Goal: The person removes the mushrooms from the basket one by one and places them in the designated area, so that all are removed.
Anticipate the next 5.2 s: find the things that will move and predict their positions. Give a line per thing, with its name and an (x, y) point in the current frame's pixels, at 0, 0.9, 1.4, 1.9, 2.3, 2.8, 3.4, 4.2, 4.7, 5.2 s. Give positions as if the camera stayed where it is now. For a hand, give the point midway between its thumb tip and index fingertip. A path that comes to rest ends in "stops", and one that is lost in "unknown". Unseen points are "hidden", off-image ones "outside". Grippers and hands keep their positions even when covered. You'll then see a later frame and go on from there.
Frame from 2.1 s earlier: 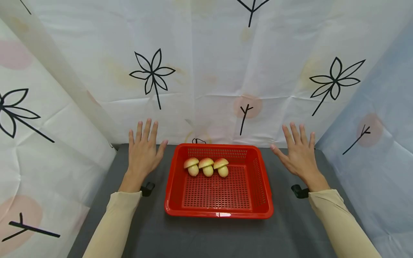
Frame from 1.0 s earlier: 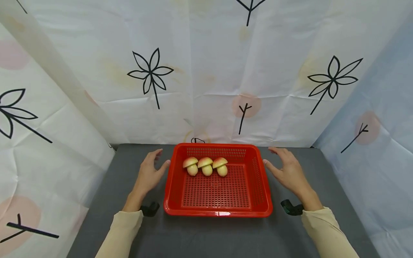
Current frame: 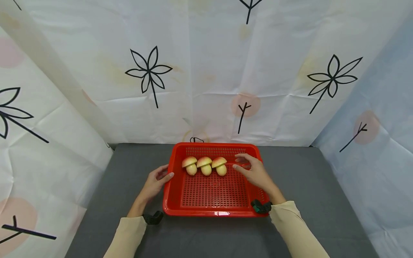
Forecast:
yellow toy mushroom with red cap: (219, 166) (219, 166) (221, 167) (221, 168) (222, 163) (226, 156) (246, 149) (279, 154) (282, 166) (282, 172)
right hand: (233, 162) (220, 163) (219, 167) (220, 168) (219, 165) (224, 158) (246, 150) (278, 153) (283, 166) (282, 173)

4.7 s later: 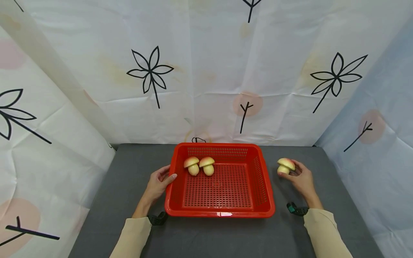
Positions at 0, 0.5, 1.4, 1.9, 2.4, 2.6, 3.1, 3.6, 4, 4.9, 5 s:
right hand: (286, 166) (285, 173) (284, 171) (283, 171) (284, 167) (284, 164) (277, 156) (256, 153) (237, 155) (213, 161) (212, 161)

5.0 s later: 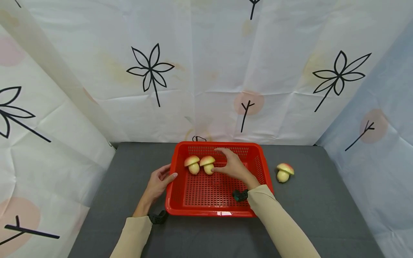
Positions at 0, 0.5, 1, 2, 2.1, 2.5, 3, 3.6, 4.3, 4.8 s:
yellow toy mushroom with red cap: (208, 164) (208, 164) (207, 167) (209, 168) (209, 168) (214, 166) (219, 164) (230, 160) (249, 157) (266, 155)
right hand: (212, 160) (206, 162) (204, 167) (206, 171) (207, 170) (211, 168) (217, 165) (227, 162) (247, 158) (265, 157)

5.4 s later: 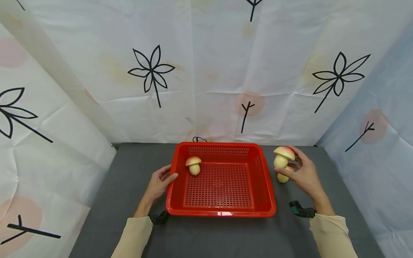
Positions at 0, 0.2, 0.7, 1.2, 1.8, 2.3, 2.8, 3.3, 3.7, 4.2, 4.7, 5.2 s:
yellow toy mushroom with red cap: (283, 157) (288, 157) (300, 161) (304, 166) (303, 174) (301, 175) (301, 174) (303, 175) stops
right hand: (282, 158) (287, 158) (300, 161) (303, 167) (303, 175) (302, 177) (301, 176) (303, 175) (305, 171) (305, 169) (298, 164) (287, 162)

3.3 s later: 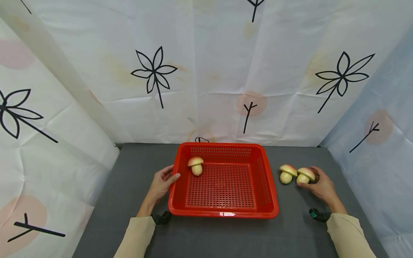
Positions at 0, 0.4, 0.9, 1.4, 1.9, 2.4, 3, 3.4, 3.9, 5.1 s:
right hand: (306, 175) (308, 172) (308, 170) (301, 165) (289, 162) (274, 161) (254, 161) (242, 162) (228, 163) (200, 164)

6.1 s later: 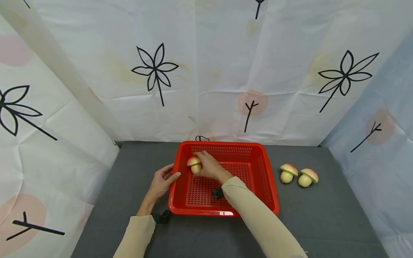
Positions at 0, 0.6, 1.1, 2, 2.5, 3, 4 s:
yellow toy mushroom with red cap: (195, 164) (194, 166) (195, 166) (199, 161) (204, 161) (218, 161) (253, 158)
right hand: (192, 165) (191, 168) (191, 168) (196, 163) (201, 163) (215, 164) (251, 160)

